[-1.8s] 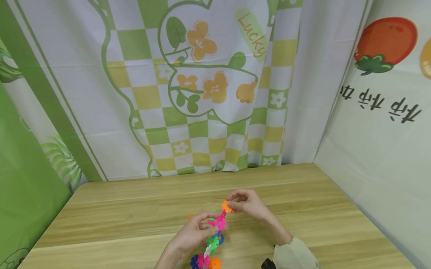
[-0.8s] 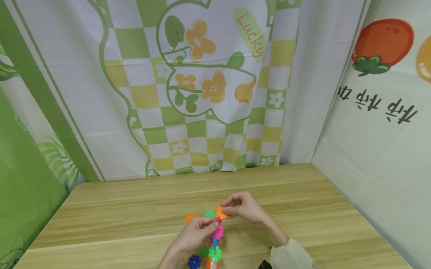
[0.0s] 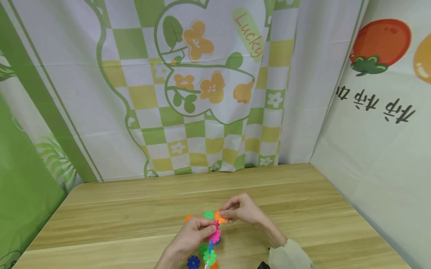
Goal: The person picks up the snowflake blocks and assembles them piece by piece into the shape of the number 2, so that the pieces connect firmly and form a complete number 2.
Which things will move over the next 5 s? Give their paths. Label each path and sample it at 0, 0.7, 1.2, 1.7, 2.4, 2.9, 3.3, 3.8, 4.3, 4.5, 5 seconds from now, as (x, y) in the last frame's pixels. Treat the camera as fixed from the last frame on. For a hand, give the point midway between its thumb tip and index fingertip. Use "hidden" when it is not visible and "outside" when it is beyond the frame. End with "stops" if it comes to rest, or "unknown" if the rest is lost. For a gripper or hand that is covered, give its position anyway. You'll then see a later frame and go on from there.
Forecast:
multicolored snowflake block chain: (209, 257) (213, 253) (214, 248) (215, 247) (219, 253) (217, 239) (215, 215) (208, 194) (201, 192) (202, 190) (210, 189)
left hand: (222, 227) (220, 233) (218, 249) (218, 249) (219, 252) (213, 226) (203, 209) (223, 218) (217, 209) (214, 207) (213, 206)
right hand: (223, 212) (225, 208) (228, 205) (231, 211) (237, 234) (238, 227) (237, 211) (228, 202) (218, 203) (217, 204) (216, 207)

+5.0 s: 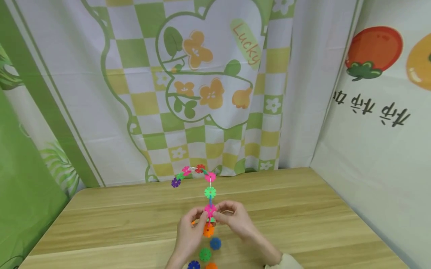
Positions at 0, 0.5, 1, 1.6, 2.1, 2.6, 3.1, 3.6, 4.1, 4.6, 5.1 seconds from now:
multicolored snowflake block chain: (210, 193) (216, 191) (224, 193) (224, 193) (222, 198) stops
light blue snowflake block: (215, 244) (215, 244) (215, 244) (215, 244) (215, 244) (215, 244) (216, 242) (217, 244) (214, 230) (211, 223) (211, 224)
right hand: (216, 211) (218, 208) (218, 209) (220, 210) (219, 213) (218, 214) (219, 238) (220, 244) (218, 227) (215, 222) (213, 223)

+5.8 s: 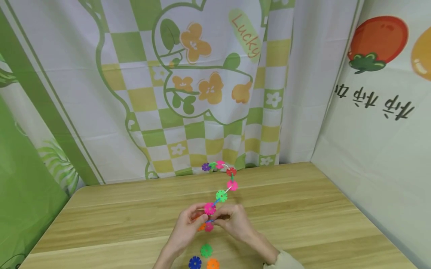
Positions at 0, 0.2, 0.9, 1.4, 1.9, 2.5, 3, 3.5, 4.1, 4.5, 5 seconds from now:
orange snowflake block: (212, 264) (212, 264) (212, 264) (212, 264) (212, 264) (212, 264) (212, 264) (212, 263) (219, 227) (219, 214) (218, 213)
right hand: (215, 220) (215, 220) (212, 218) (213, 218) (213, 218) (213, 216) (219, 253) (217, 263) (224, 224) (225, 213) (224, 213)

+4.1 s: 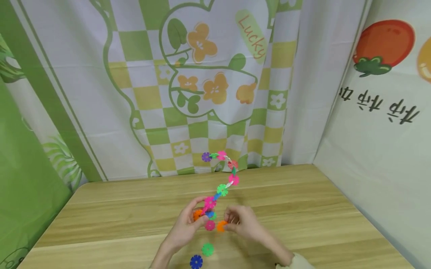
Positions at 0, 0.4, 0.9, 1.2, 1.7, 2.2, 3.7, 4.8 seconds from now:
orange snowflake block: (222, 226) (222, 213) (221, 213) stops
right hand: (227, 224) (228, 212) (226, 213) (225, 213) (226, 211) (228, 210) (223, 211) (223, 210)

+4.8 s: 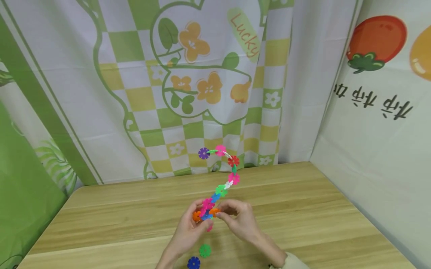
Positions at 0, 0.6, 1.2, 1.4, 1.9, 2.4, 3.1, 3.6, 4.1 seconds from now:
multicolored snowflake block chain: (221, 191) (212, 184) (211, 184) (211, 185) (212, 185) (212, 185) (211, 185) (211, 187) (213, 188)
green snowflake block: (205, 251) (205, 251) (202, 250) (203, 249) (205, 246) (211, 238) (222, 209) (221, 207) (219, 210)
left hand: (215, 210) (209, 204) stops
right hand: (219, 211) (216, 220) (206, 247) (207, 247) (208, 245) (215, 233) (225, 207) (226, 206) (224, 210)

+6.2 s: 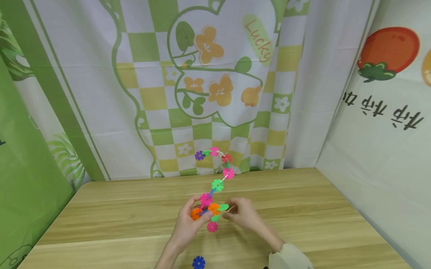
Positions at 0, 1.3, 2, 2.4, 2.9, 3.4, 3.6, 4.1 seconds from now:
pink snowflake block: (212, 226) (211, 224) (213, 225) (220, 220) (231, 213) (235, 204) stops
right hand: (226, 210) (211, 223) (214, 225) (219, 214) (232, 213) (236, 205) stops

